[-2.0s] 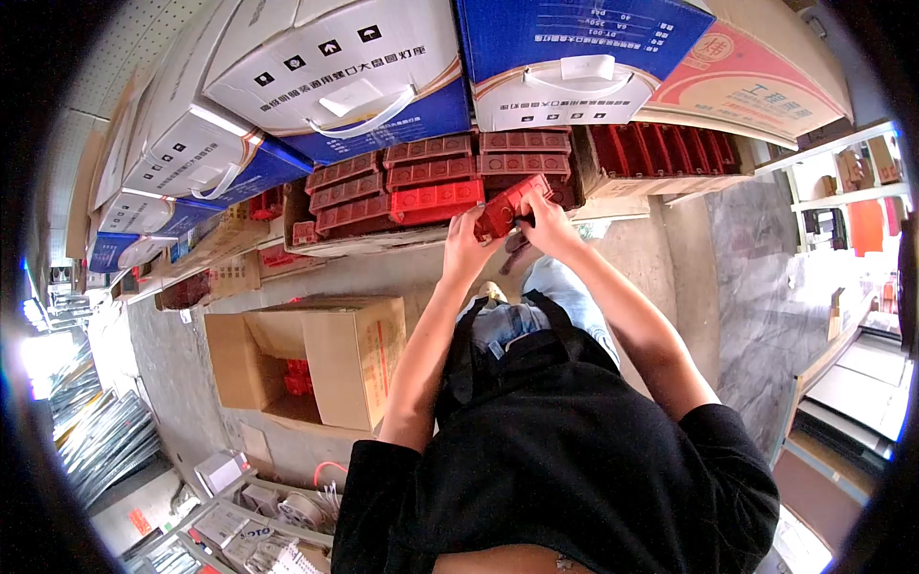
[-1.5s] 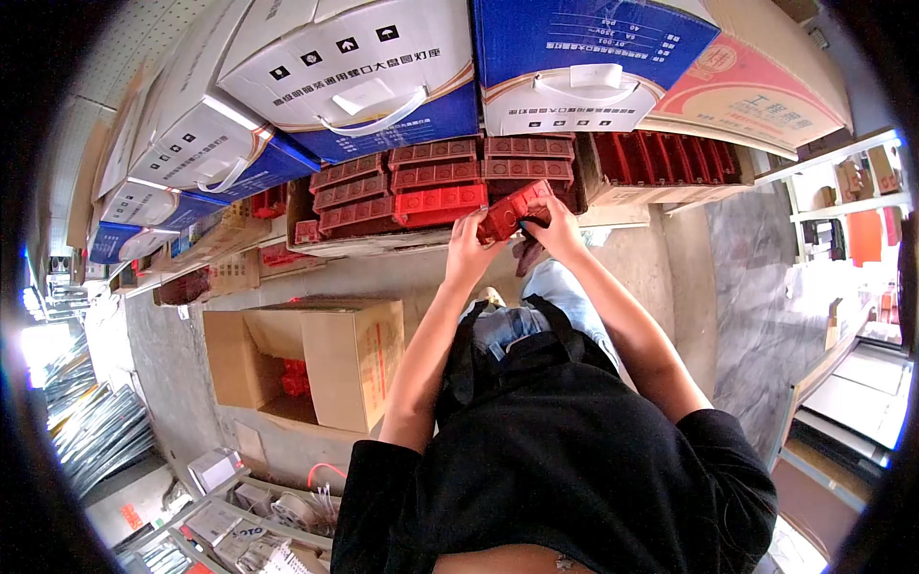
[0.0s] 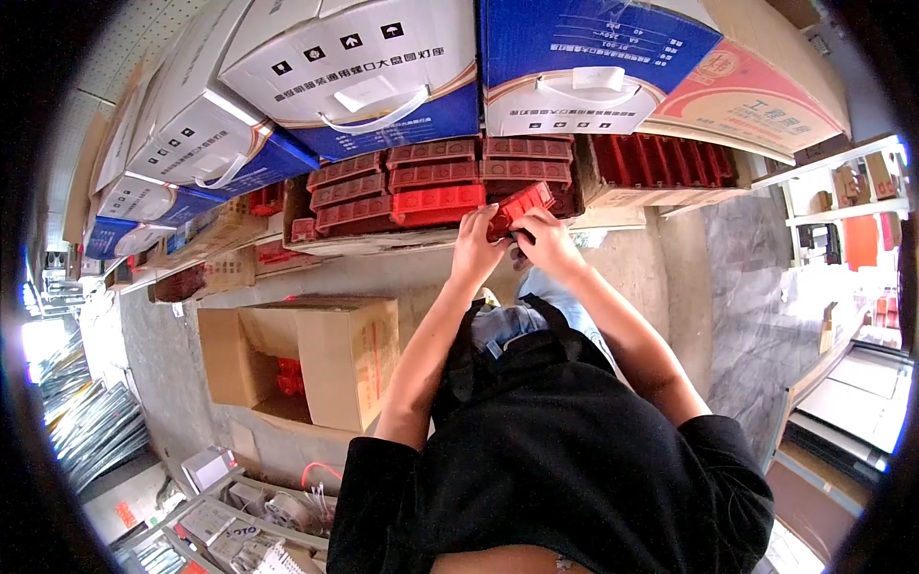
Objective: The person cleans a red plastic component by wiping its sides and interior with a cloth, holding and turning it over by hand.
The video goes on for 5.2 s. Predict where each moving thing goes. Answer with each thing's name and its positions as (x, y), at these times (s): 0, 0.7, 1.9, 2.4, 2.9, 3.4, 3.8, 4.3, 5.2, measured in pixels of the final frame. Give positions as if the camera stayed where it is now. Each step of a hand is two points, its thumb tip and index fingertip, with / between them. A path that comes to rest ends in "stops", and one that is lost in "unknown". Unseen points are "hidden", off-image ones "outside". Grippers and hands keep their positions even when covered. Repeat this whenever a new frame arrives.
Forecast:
dark brown cloth: (520, 250) (518, 239) (529, 242) (520, 236) (517, 242) (533, 237) (500, 246) (508, 230) (514, 246)
left hand: (502, 239)/(493, 206) (501, 236)/(486, 204) (509, 235)/(495, 202) (503, 236)/(490, 203) (476, 234)/(475, 197) (488, 233)/(480, 194) (488, 232)/(479, 195) (487, 232)/(478, 197) (486, 234)/(475, 201)
right hand: (518, 234)/(516, 227) (524, 231)/(521, 222) (526, 228)/(525, 220) (520, 230)/(518, 220) (537, 213)/(530, 203) (530, 224)/(532, 216) (513, 230)/(509, 218) (506, 230)/(504, 218) (507, 224)/(505, 220)

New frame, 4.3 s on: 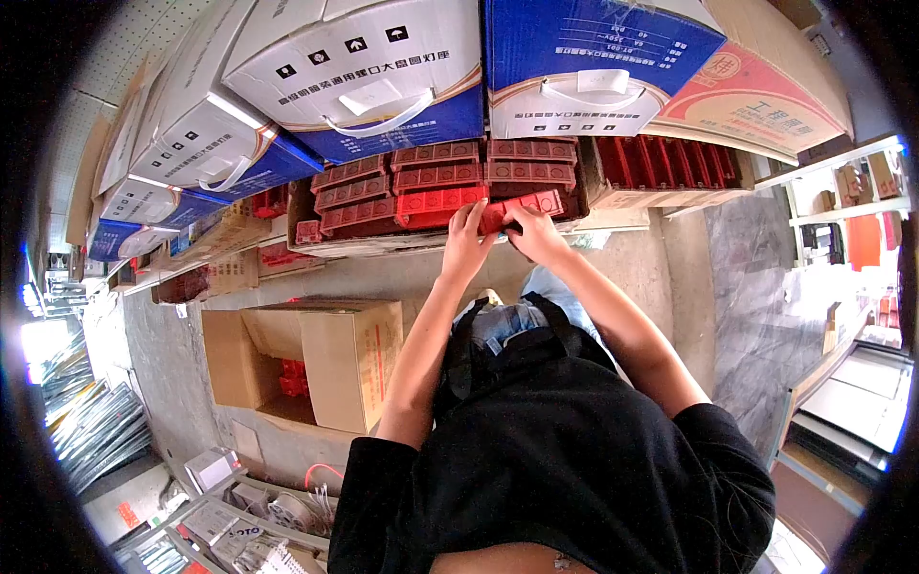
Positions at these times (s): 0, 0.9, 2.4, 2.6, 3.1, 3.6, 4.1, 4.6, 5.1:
right hand: (510, 232)/(509, 221) (512, 227)/(510, 222) (529, 221)/(526, 210) (526, 224)/(517, 215) (524, 219)/(510, 213) (521, 222)/(516, 218) (526, 223)/(520, 216) stops

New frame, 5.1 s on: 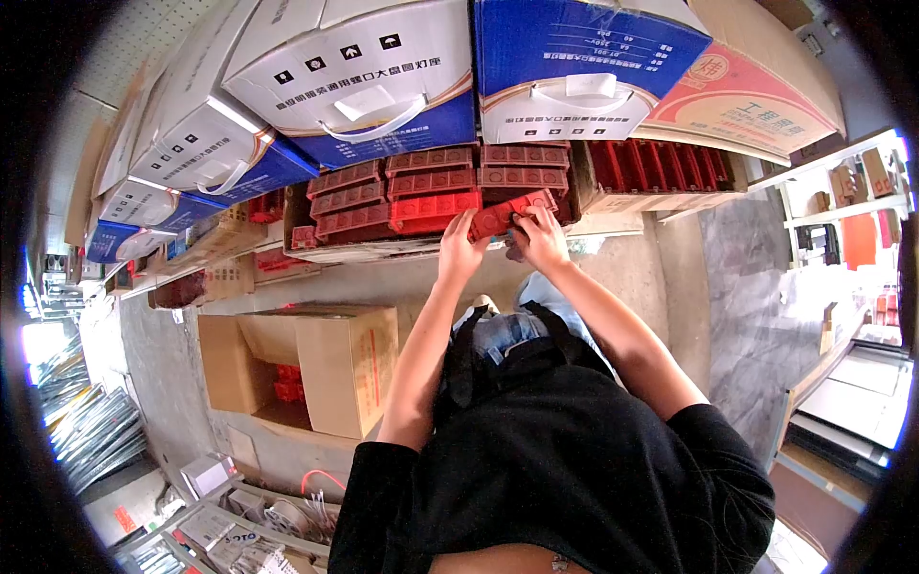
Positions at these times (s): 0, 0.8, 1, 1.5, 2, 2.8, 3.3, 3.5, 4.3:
dark brown cloth: (515, 245) (530, 251) (544, 258) (537, 253) (519, 247) (506, 251) (520, 257) (502, 245) (506, 256)
right hand: (521, 230)/(517, 219) (525, 225)/(524, 210) (526, 226)/(521, 213) (524, 227)/(519, 219) (529, 226)/(525, 222) (506, 236)/(502, 226) stops

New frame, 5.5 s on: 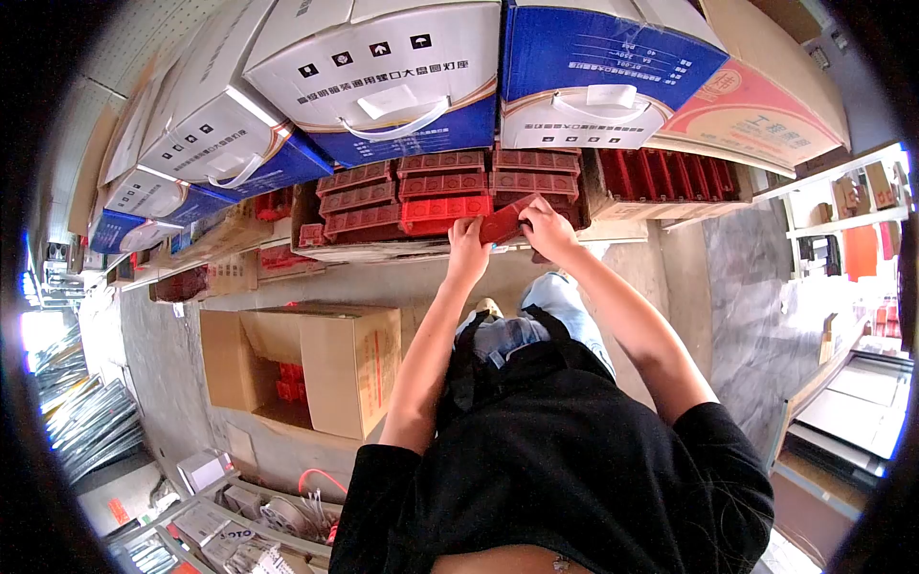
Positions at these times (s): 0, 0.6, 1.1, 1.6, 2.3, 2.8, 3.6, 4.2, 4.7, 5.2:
left hand: (488, 246)/(478, 215) (491, 244)/(483, 215) (493, 242)/(491, 215) (496, 243)/(490, 216) (494, 244)/(491, 219) (496, 242)/(490, 216) (497, 239)/(494, 220) (484, 241)/(481, 212) (486, 249)/(475, 217) (512, 238)/(504, 207)
right hand: (525, 228)/(523, 219) (531, 233)/(529, 223) (525, 234)/(526, 223) (525, 232)/(519, 225) (539, 222)/(534, 217) (531, 224)/(527, 217) (535, 222)/(536, 215) (542, 209)/(545, 204) (527, 224)/(528, 213) (546, 217)/(547, 205)

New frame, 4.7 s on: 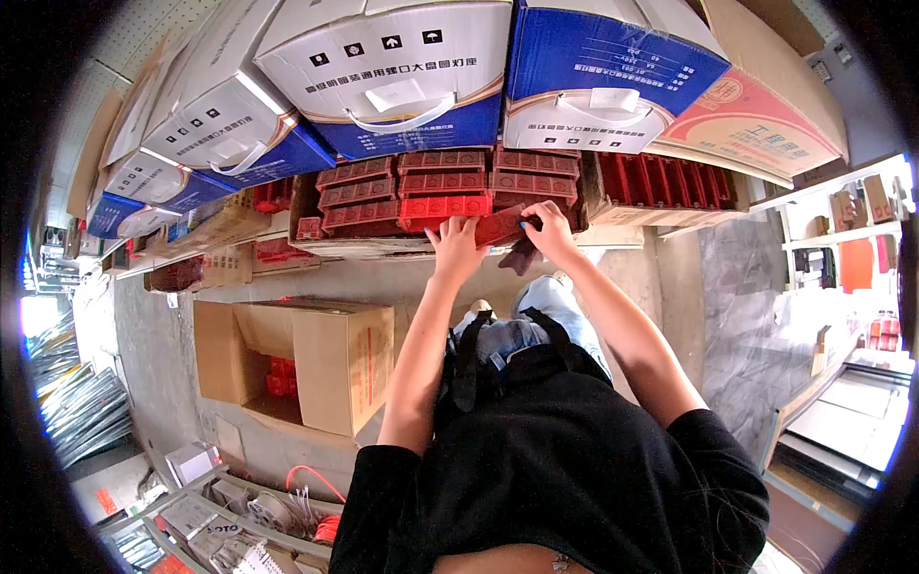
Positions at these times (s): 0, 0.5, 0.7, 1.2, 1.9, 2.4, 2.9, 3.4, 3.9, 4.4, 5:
dark brown cloth: (521, 254) (534, 247) (539, 251) (520, 244) (519, 247) (522, 247) (536, 250) stops
left hand: (484, 248)/(474, 216) (510, 238)/(503, 207) (510, 237)/(507, 207) (506, 241)/(505, 212) (504, 241)/(501, 212) (511, 241)/(504, 212) (517, 239)/(510, 209) (522, 241)/(521, 215) (528, 245)/(523, 219) (510, 237)/(501, 209) (523, 241)/(514, 211)
right hand: (525, 225)/(527, 213) (545, 218)/(547, 206) (533, 216)/(533, 207) (529, 237)/(524, 229) (523, 235)/(524, 228) (527, 220)/(526, 212) (545, 217)/(548, 205) (547, 210)/(550, 203) (535, 219)/(533, 210) (554, 223)/(556, 217) (552, 225)/(543, 219)

